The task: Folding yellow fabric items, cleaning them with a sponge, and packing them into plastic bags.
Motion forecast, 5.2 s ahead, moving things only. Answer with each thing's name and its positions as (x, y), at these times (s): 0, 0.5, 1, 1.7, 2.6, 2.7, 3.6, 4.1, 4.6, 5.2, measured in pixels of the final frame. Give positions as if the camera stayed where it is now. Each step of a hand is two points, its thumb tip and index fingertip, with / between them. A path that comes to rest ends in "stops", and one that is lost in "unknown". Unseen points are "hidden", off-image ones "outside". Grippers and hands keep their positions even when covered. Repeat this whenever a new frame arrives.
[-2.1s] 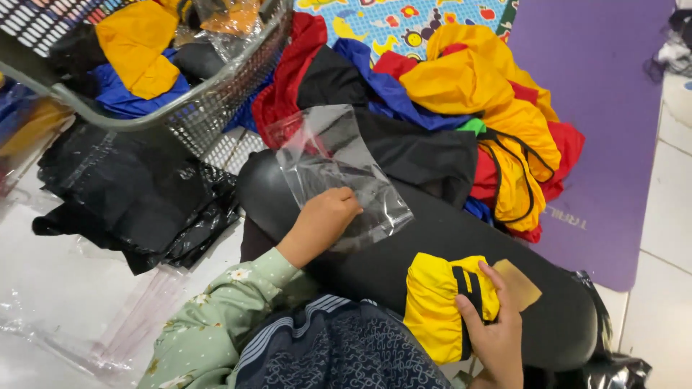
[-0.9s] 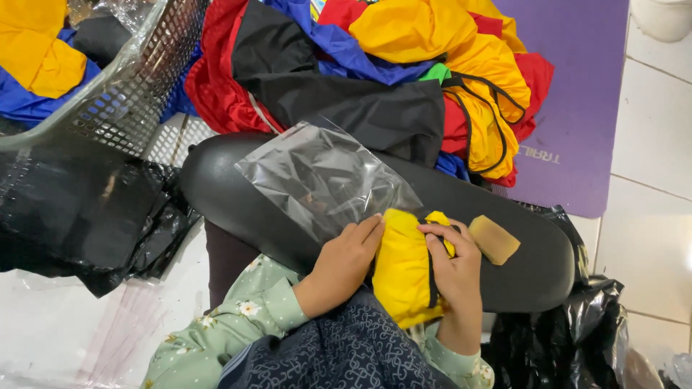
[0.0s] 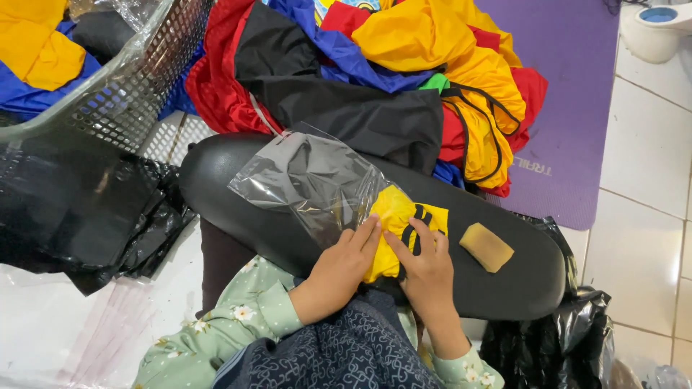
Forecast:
folded yellow fabric with black straps: (402, 232) (371, 223) (336, 198) (353, 183) (340, 193) (351, 188) (349, 203) (353, 191) (348, 202) (343, 217)
clear plastic bag: (311, 184) (320, 183) (322, 191) (357, 212) (346, 215) (351, 216) (357, 234) (361, 221) (361, 242) (345, 252)
left hand: (362, 260)/(379, 223) (372, 259)/(384, 223) (377, 267)/(392, 232) (380, 310)/(411, 286) (344, 342)/(384, 337) (336, 324)/(371, 313) (320, 268)/(314, 261) (348, 305)/(362, 302) (327, 318)/(324, 311) (302, 339)/(304, 332)
right hand: (406, 264)/(388, 233) (374, 276)/(378, 234) (358, 237)/(358, 205) (344, 231)/(360, 195) (388, 261)/(385, 242) (394, 259)/(388, 243) (400, 270)/(401, 254) (416, 281)/(416, 283) (425, 319)/(423, 304) (413, 321)/(428, 276)

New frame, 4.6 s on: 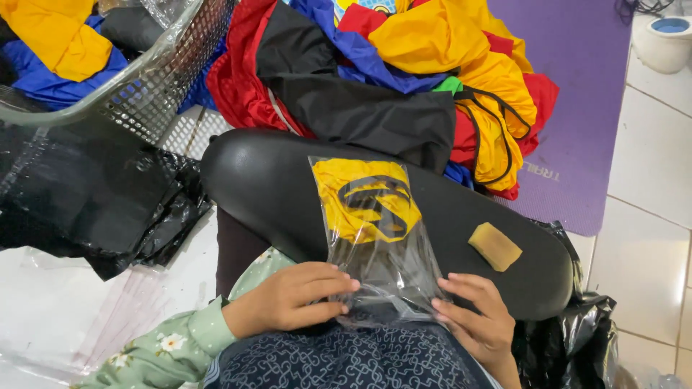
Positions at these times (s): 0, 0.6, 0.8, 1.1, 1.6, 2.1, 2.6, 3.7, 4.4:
folded yellow fabric with black straps: (364, 199) (363, 212) (362, 214) (363, 219) (365, 226) (357, 224) (355, 223) (363, 220) (362, 209)
clear plastic bag: (375, 238) (364, 245) (363, 247) (361, 250) (365, 257) (364, 246) (359, 223) (370, 208) (368, 196)
left hand: (342, 310)/(340, 302) (320, 328)/(323, 321) (322, 333)/(323, 328) (284, 304)/(326, 247) (317, 271)/(317, 262) (322, 249)/(323, 246) (332, 252)/(312, 254) (376, 226)/(376, 193) (362, 216)/(361, 178)
right hand: (434, 316)/(433, 301) (419, 318)/(437, 275) (391, 281)/(403, 256) (380, 288)/(378, 268) (396, 289)/(393, 265) (405, 247)/(390, 247) (395, 230)/(395, 250) (415, 198)/(412, 202) (356, 236)/(367, 190)

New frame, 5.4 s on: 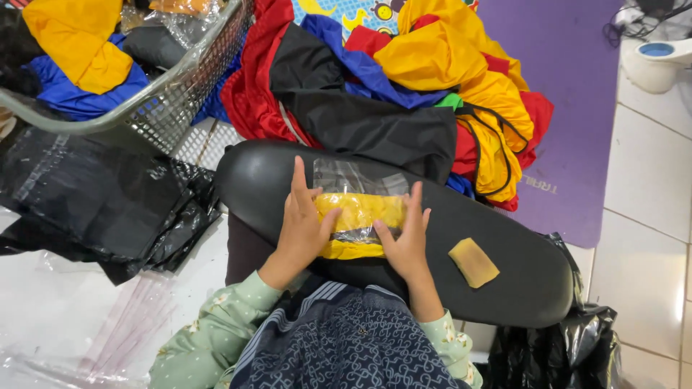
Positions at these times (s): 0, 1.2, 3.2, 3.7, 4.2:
folded yellow fabric with black straps: (359, 224) (385, 230) (383, 227) (386, 219) (382, 229)
clear plastic bag: (360, 211) (383, 232) (381, 227) (384, 219) (380, 229)
left hand: (339, 210)/(297, 161) (357, 258)/(358, 255) unknown
right hand: (374, 223)/(420, 185) (412, 270)/(409, 272) (366, 226)/(368, 196) (370, 226)/(374, 195) (366, 231)/(371, 200)

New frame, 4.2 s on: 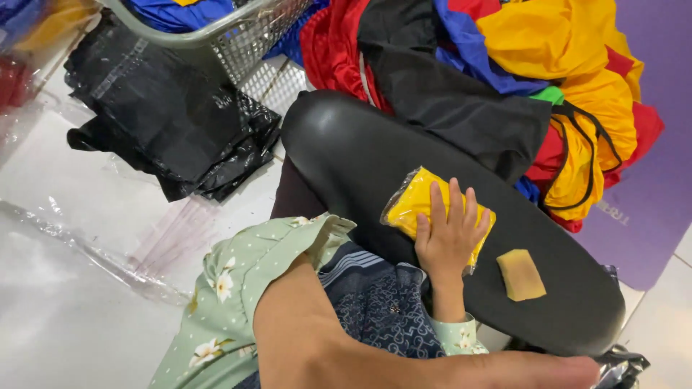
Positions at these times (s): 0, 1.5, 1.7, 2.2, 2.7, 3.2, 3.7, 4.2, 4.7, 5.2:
folded yellow fabric with black straps: (438, 216) (428, 214) (432, 216) (446, 220) (459, 231) (474, 240) (496, 274) (416, 227) (424, 228) (420, 222)
clear plastic bag: (436, 216) (422, 214) (428, 216) (440, 220) (456, 228) (472, 238) (495, 276) (416, 229) (424, 228) (420, 222)
black plastic mailer bag: (164, 108) (164, 108) (170, 115) (192, 124) (294, 138) (494, 164) (434, 158) (423, 157) stops
black plastic mailer bag: hidden hidden hidden hidden hidden (307, 139) (294, 178) (278, 169) (118, 108) (152, 101)
left hand: (508, 235)/(523, 219) (142, 106)/(130, 93) (156, 116)/(119, 96) (173, 133)/(141, 123) unknown
right hand: (420, 215)/(433, 183) (406, 241)/(436, 182) (411, 243)/(443, 183) (423, 246)/(462, 191) (440, 245)/(485, 209) (458, 247)/(508, 227) (500, 276)/(508, 227) (421, 221)/(427, 196) (430, 221)/(431, 198) (423, 218)/(430, 192)

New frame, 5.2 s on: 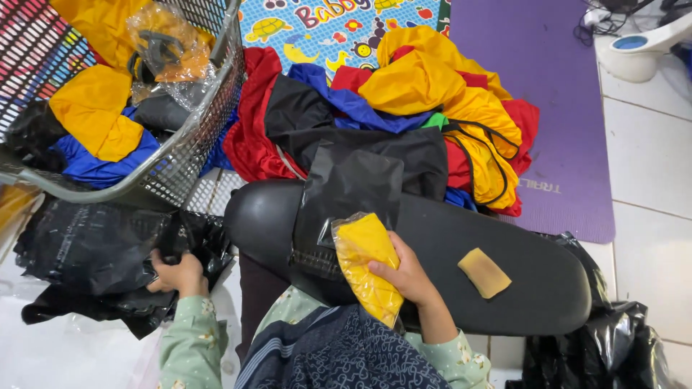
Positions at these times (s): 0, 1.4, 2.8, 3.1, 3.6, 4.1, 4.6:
folded yellow fabric with black straps: (369, 266) (419, 298) (421, 292) (422, 290) (408, 295) (395, 272) (389, 275)
clear plastic bag: (369, 266) (417, 295) (421, 292) (422, 290) (408, 295) (395, 272) (389, 275)
black plastic mailer bag: (348, 211) (347, 219) (375, 219) (371, 224) (366, 221) (393, 204) (400, 211)
black plastic mailer bag: (103, 246) (128, 254) stops
left hand: (181, 255)/(153, 253) (361, 271)/(379, 246) (361, 293)/(387, 264) (385, 302)/(407, 274) (384, 298)/(405, 270) (360, 278)/(380, 252) (368, 269)/(358, 242)
right hand: (367, 262)/(368, 237) (411, 308)/(427, 270) (428, 308)/(445, 287) (419, 295)/(437, 286) (424, 339)/(399, 310) (388, 296)/(384, 274) (380, 291)/(386, 263)

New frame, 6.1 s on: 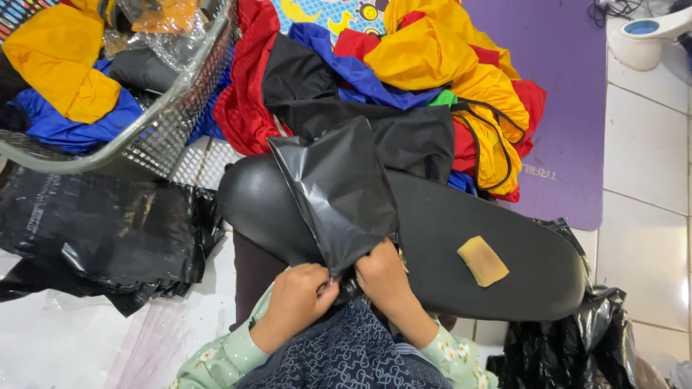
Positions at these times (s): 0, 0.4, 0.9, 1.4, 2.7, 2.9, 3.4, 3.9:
clear plastic bag: hidden hidden hidden hidden (420, 249) (408, 248) (404, 252) (401, 264)
black plastic mailer bag: (341, 200) (337, 196) (337, 196) (343, 195) (304, 233) (321, 267) (292, 255) (291, 267)
left hand: (334, 282)/(318, 292) (329, 275)/(307, 289) (323, 278)/(303, 288) (327, 286)/(310, 288) (246, 208)/(251, 168) (333, 239)/(352, 223) (358, 259)/(369, 237) (379, 333)/(383, 271)
right hand: (370, 253)/(364, 237) (366, 245)/(359, 234) (344, 253)/(342, 239) (344, 237)/(337, 219) (435, 256)/(437, 223) (458, 254)/(476, 228) (443, 264)/(433, 197) (432, 313)/(439, 301)

